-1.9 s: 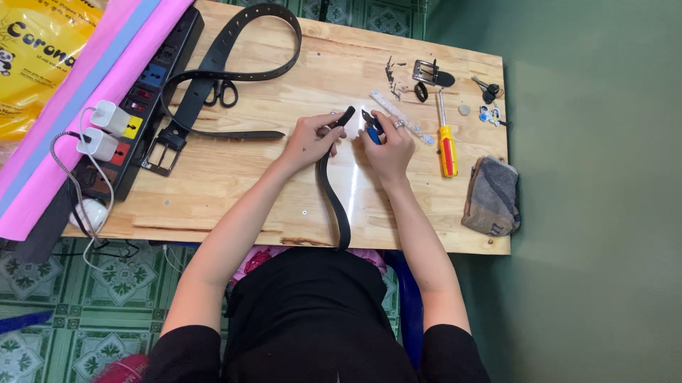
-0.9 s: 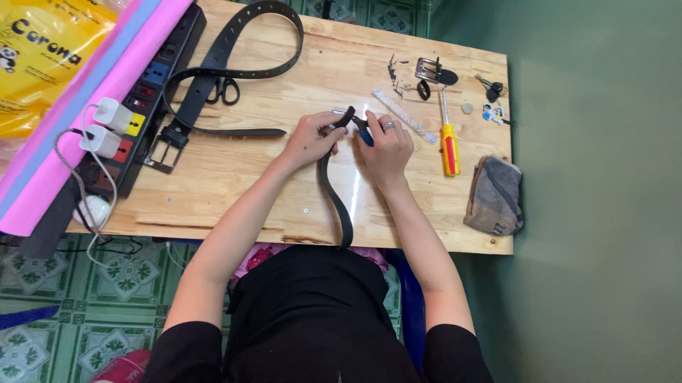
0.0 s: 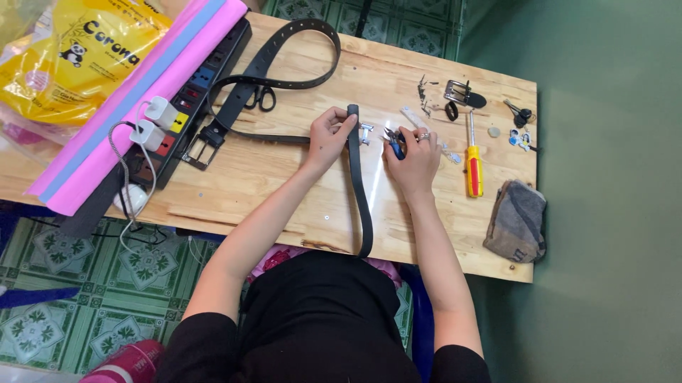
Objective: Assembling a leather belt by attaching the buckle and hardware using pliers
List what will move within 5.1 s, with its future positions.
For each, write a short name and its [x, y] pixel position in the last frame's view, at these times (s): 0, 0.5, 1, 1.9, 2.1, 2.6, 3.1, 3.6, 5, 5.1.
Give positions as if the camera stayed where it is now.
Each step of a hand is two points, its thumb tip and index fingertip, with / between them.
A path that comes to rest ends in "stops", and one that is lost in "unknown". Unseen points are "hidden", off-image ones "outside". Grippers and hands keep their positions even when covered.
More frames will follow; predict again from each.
black leather strap: [358, 186] [360, 184] [361, 184] [362, 184] [356, 185] [334, 197] [335, 197] [355, 192] stops
blue-handled pliers: [395, 143] [395, 143] [393, 144] [407, 151] stops
silver buckle clamp: [365, 133] [365, 133] [365, 133] [365, 133] [370, 134] [380, 137] [370, 145] [383, 136] stops
left hand: [356, 117]/[356, 118] [358, 115]/[355, 115] [356, 112]/[360, 115] [357, 110]/[367, 104] [360, 117]/[365, 106] [370, 135]/[361, 112] [369, 133]/[361, 112] [360, 122]/[363, 114] [366, 131]/[373, 125] [368, 133]/[374, 127]
right hand: [385, 146]/[400, 130] [387, 145]/[400, 128] [383, 146]/[398, 131] [363, 150]/[363, 140] [360, 150]/[361, 146] [388, 141]/[386, 124] [373, 152]/[369, 142] [381, 144]/[388, 127] [383, 141]/[395, 124] [387, 139]/[403, 116]

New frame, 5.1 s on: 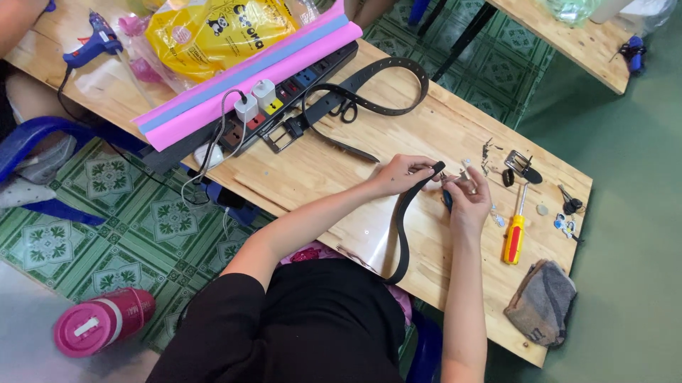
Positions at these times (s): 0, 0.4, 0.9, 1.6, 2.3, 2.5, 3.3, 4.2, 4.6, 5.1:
black leather strap: [397, 220] [384, 222] stops
left hand: [433, 171]/[440, 168] [431, 174]/[441, 176] [436, 174]/[440, 176] [434, 184]/[440, 184] [432, 184]/[441, 181] [432, 184]/[441, 181] [431, 187]/[438, 182] [431, 187]/[435, 181] [430, 187]/[436, 182] [438, 191]/[443, 184]
right hand: [447, 183]/[469, 168] [445, 185]/[459, 176] [446, 184]/[460, 171] [446, 186]/[453, 173] [445, 186]/[447, 175] stops

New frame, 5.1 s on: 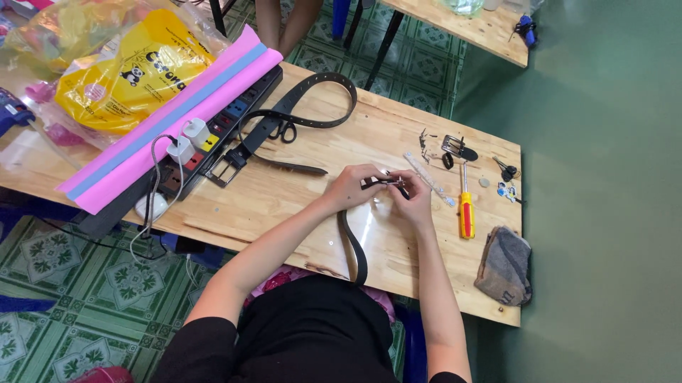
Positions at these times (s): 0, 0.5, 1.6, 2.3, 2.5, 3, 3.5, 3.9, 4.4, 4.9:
black leather strap: [344, 226] [349, 227] [355, 225] [361, 232] [364, 232] [366, 231] [369, 219] stops
silver buckle clamp: [390, 180] [391, 174] [394, 171] [387, 172] [385, 173] [388, 167] [373, 153] stops
left hand: [386, 186]/[389, 178] [384, 179]/[389, 172] [389, 176]/[392, 167] [381, 182]/[382, 175] [378, 182]/[379, 174] [381, 176]/[383, 168] [371, 162]/[369, 155] stops
right hand: [387, 185]/[393, 172] [389, 181]/[397, 163] [384, 182]/[388, 175] [384, 184]/[387, 177] [382, 183]/[383, 177] [385, 177]/[386, 170] [402, 130]/[405, 127] [457, 89]/[490, 75] [463, 105]/[491, 94] [463, 110]/[484, 101]

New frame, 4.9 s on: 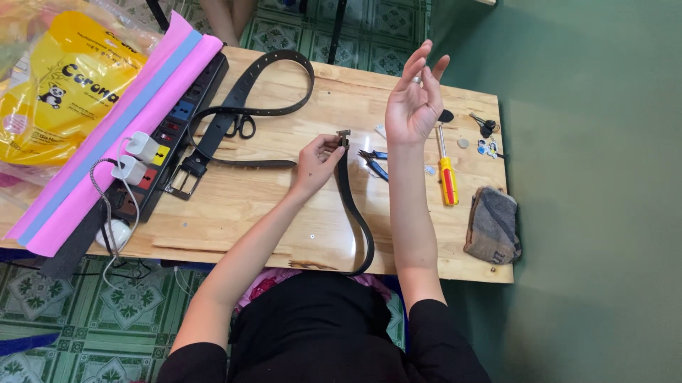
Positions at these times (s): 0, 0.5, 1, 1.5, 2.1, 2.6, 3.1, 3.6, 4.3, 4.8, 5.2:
right hand: [427, 73]/[449, 58] [428, 74]/[449, 59] [427, 74]/[447, 60] [429, 71]/[449, 59] [372, 116]/[383, 108] [347, 149]/[349, 136] [349, 150]/[349, 138] [350, 150]/[349, 139] [350, 150]/[349, 140] [348, 150]/[348, 139] [328, 142]/[352, 123]

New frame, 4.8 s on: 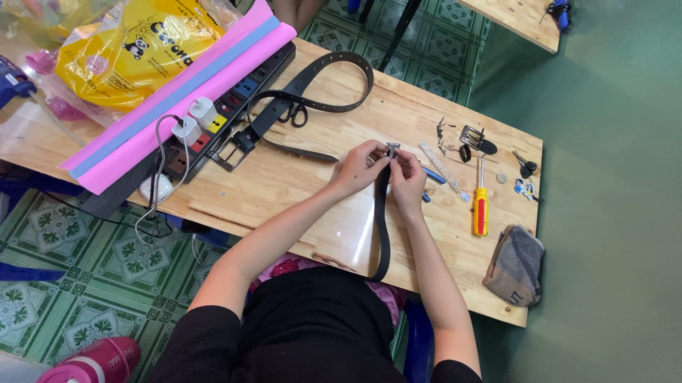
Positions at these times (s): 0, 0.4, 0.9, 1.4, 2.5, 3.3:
left hand: [387, 158]/[388, 151] [385, 156]/[388, 151] [378, 162]/[378, 159] [388, 156]/[388, 148] [390, 159]/[390, 155] [383, 189]/[374, 193]
right hand: [391, 161]/[394, 150] [383, 148]/[413, 134] [376, 79]/[433, 100] [395, 138]/[417, 123] [393, 165]/[396, 157] [395, 163]/[399, 154]

